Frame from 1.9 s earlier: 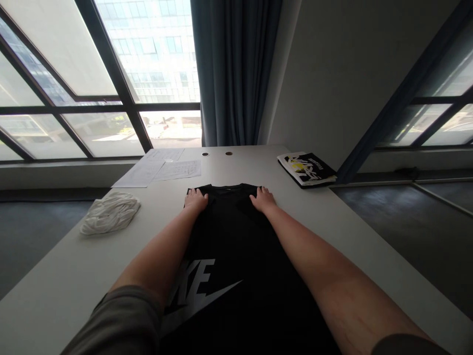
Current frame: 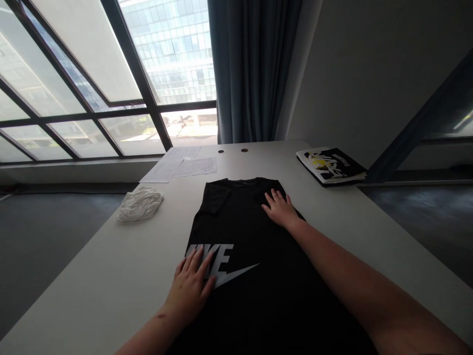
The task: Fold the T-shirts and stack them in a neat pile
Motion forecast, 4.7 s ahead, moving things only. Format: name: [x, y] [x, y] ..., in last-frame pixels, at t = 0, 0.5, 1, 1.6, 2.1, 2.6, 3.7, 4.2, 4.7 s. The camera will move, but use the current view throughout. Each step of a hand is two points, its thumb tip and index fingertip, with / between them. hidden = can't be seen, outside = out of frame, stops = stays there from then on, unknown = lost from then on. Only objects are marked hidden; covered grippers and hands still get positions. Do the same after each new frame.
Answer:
black Nike T-shirt: [248, 254] [253, 261] [250, 246] [249, 257] [250, 262] [238, 257] [245, 255] [251, 253] [250, 254]
left hand: [210, 277]/[213, 253] [207, 286]/[211, 262] [209, 259]/[211, 240] [177, 296]/[177, 285] [184, 256]/[186, 245] [186, 279]/[196, 254] [194, 321]/[220, 290] [226, 335]/[240, 298] [230, 352]/[247, 312]
right hand: [264, 205]/[267, 194] [304, 289]/[295, 261] [291, 255]/[285, 236] [301, 298]/[290, 270] [289, 286]/[279, 271] [204, 197]/[206, 196] [233, 185]/[232, 185] [233, 192]/[240, 185] [230, 194]/[236, 186]

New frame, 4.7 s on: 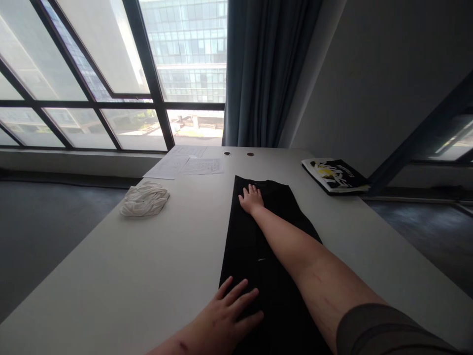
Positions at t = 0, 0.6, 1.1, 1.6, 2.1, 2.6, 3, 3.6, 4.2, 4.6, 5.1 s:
black Nike T-shirt: [262, 256] [280, 266] [274, 259] [272, 257] [264, 256] [258, 261] [258, 257] [261, 251] [264, 244] [263, 239] [266, 249]
left hand: outside/[266, 314] outside/[268, 333] outside outside [297, 350]/outside outside/[274, 354] outside/[270, 345] [266, 352]/[270, 341] [258, 316]/[265, 309] [253, 293]/[254, 292] [244, 338]/[267, 315]
right hand: [240, 195]/[245, 188] [312, 213]/[303, 205] [305, 210]/[296, 205] [299, 205]/[292, 200] [282, 183]/[278, 186] [254, 200]/[255, 191] [264, 196]/[260, 193] [287, 272]/[277, 264] [292, 338]/[275, 313] [291, 305]/[273, 287] [313, 335]/[291, 321]

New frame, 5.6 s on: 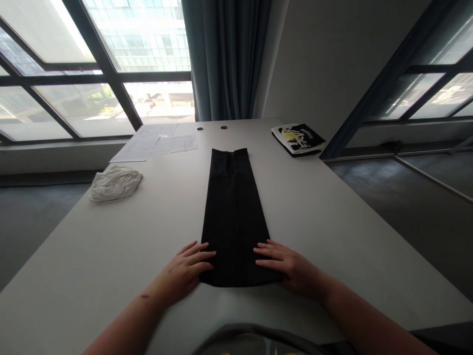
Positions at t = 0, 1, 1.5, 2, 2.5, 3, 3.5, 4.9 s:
left hand: [193, 272]/[213, 271] [208, 239]/[205, 223] [208, 252]/[207, 234] [208, 235]/[209, 223] [209, 232]/[210, 233] [225, 235]/[226, 226] [248, 238]/[252, 230] [225, 231]/[230, 219]
right hand: [274, 273]/[254, 264] [266, 230]/[263, 220] [270, 258]/[265, 234] [252, 241]/[243, 224] [233, 234]/[227, 229] [248, 233]/[245, 228] [270, 233]/[271, 233] [256, 236]/[251, 218]

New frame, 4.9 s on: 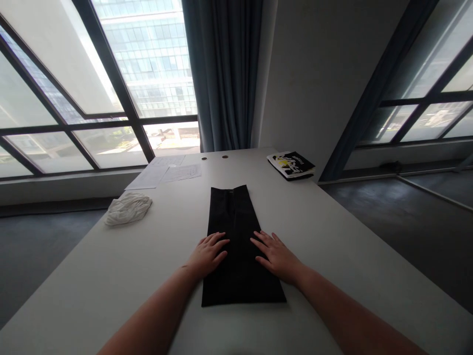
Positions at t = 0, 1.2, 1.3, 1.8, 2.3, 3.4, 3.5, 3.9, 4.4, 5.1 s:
black Nike T-shirt: [236, 241] [235, 266] [236, 265] [235, 256] [238, 268] [240, 277] [240, 275] [244, 275] [244, 271] [241, 257]
left hand: [225, 252]/[230, 241] [212, 205]/[211, 199] [210, 204]/[210, 198] [209, 203]/[205, 193] [209, 248]/[213, 243] [229, 235]/[227, 220] [227, 235]/[226, 220] [212, 227]/[213, 216] [207, 222]/[210, 223] [212, 219]/[209, 219]
right hand: [255, 257]/[250, 240] [240, 204]/[239, 197] [241, 203]/[239, 197] [245, 199]/[243, 192] [260, 232]/[249, 233] [239, 232]/[239, 217] [241, 230]/[242, 215] [248, 225]/[249, 212] [254, 219]/[256, 212] [254, 211]/[256, 216]

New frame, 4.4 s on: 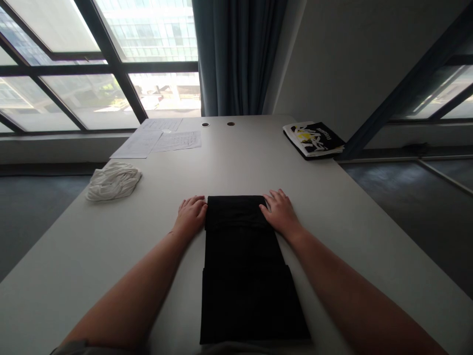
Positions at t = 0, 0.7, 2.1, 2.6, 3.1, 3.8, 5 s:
black Nike T-shirt: [245, 263] [243, 247] [252, 240] [248, 234] [245, 223] [252, 240] [246, 227]
left hand: [206, 206]/[209, 206] [212, 202]/[207, 202] [226, 262]/[221, 254] [219, 277]/[223, 275] [214, 265]/[217, 256] [208, 243]/[212, 238] [242, 214]/[243, 201]
right hand: [262, 205]/[264, 197] [263, 196]/[264, 201] [275, 214]/[274, 220] [272, 293]/[263, 284] [284, 262]/[272, 255] [305, 249]/[298, 248] [254, 214]/[248, 200]

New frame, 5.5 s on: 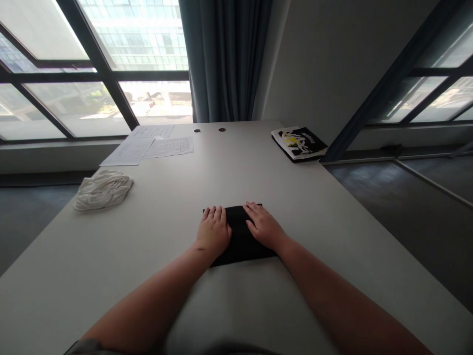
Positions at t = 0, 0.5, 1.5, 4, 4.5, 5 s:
black Nike T-shirt: [239, 235] [241, 239] [244, 259] [305, 137] stops
left hand: [229, 224]/[227, 209] [234, 223]/[234, 212] [240, 227]/[239, 226] [216, 204]/[215, 209] [217, 204]/[215, 208] [147, 189]/[143, 180]
right hand: [247, 221]/[241, 207] [252, 214]/[251, 204] [251, 220]/[253, 213] [312, 149]/[316, 144] [294, 169]/[297, 163] [267, 200]/[264, 192]

